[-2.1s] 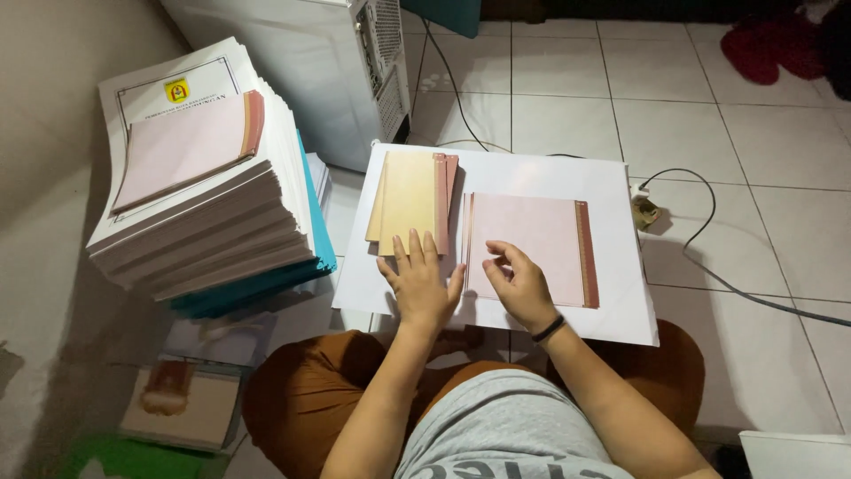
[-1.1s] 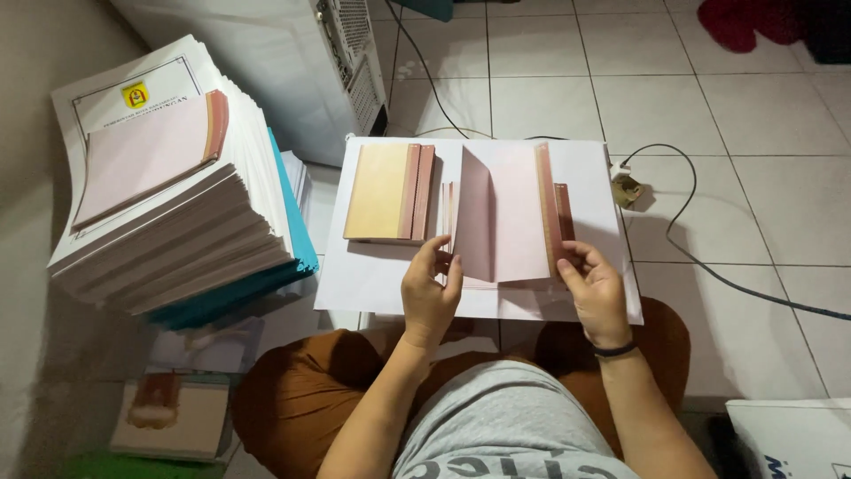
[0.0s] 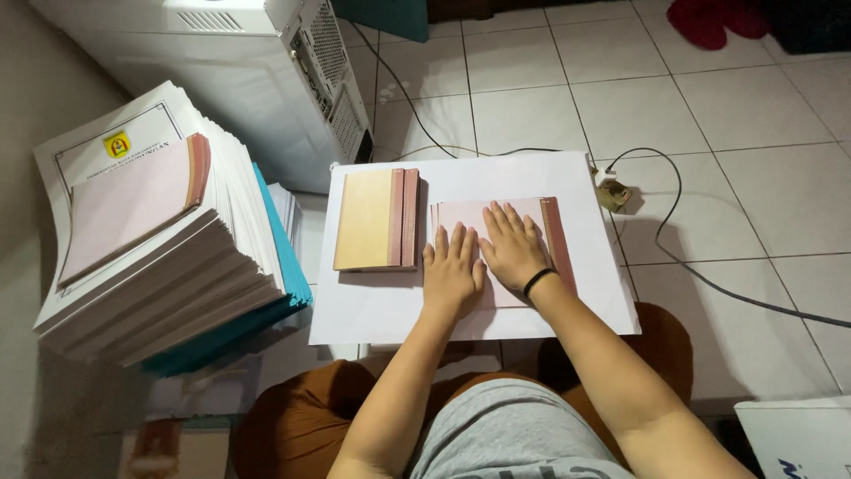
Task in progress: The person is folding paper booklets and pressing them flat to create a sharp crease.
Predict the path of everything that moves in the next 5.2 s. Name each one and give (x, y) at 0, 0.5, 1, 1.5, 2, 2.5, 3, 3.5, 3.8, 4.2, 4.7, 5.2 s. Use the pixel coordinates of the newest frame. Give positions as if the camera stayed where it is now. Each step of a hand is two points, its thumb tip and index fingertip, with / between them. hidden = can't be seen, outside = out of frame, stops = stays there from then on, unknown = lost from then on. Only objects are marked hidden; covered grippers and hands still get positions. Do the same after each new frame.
right hand: (482, 240)/(487, 212) (551, 313)/(565, 278) (484, 222)/(491, 197) (513, 314)/(512, 278) (493, 285)/(495, 252) (488, 261)/(492, 230) (535, 311)/(547, 276) (485, 218)/(493, 192) (495, 296)/(490, 259) (538, 308)/(548, 273) (484, 218)/(491, 192) (527, 318)/(528, 283)

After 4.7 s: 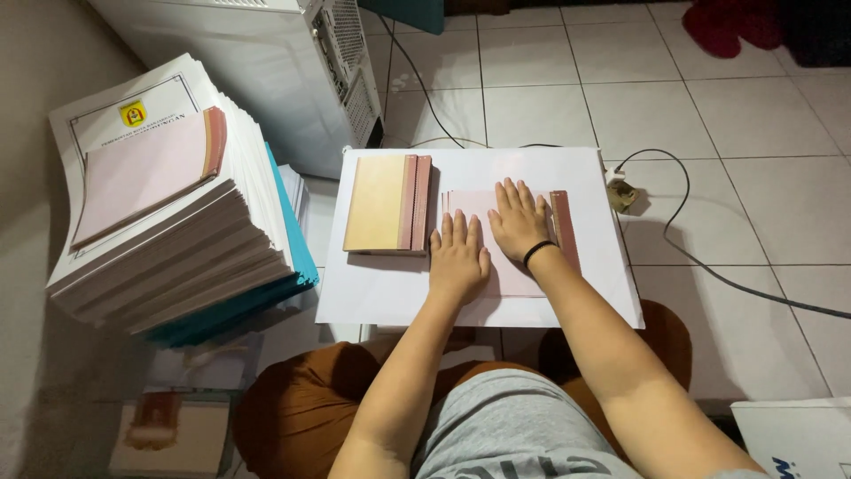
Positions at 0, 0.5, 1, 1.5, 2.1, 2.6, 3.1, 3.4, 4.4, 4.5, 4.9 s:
left hand: (484, 252)/(473, 219) (483, 250)/(472, 218) (484, 250)/(473, 218) (483, 250)/(471, 218) (485, 250)/(473, 218) (484, 251)/(472, 219) (490, 248)/(467, 216) (510, 249)/(484, 218) (495, 286)/(476, 250) (516, 281)/(497, 244) (523, 217)/(499, 187)
right hand: (491, 212)/(499, 187) (531, 312)/(533, 277) (496, 258)/(497, 229) (497, 272)/(497, 239) (504, 288)/(503, 256) (491, 246)/(496, 216) (540, 257)/(551, 229) stops

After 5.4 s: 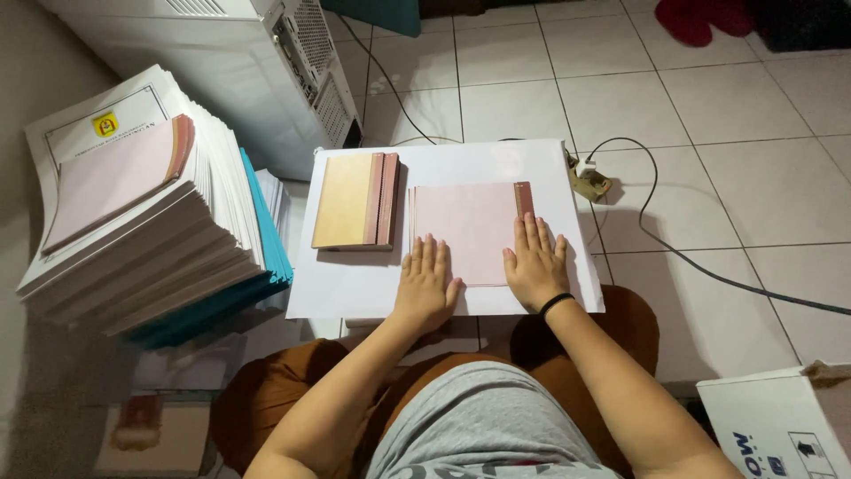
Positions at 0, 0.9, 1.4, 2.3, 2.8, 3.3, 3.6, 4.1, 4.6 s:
left hand: (459, 277)/(441, 243) (500, 251)/(489, 215) (455, 279)/(435, 244) (478, 279)/(468, 241) (474, 268)/(456, 233) (492, 213)/(473, 185) (474, 279)/(464, 243) (481, 269)/(466, 234) (494, 227)/(477, 197)

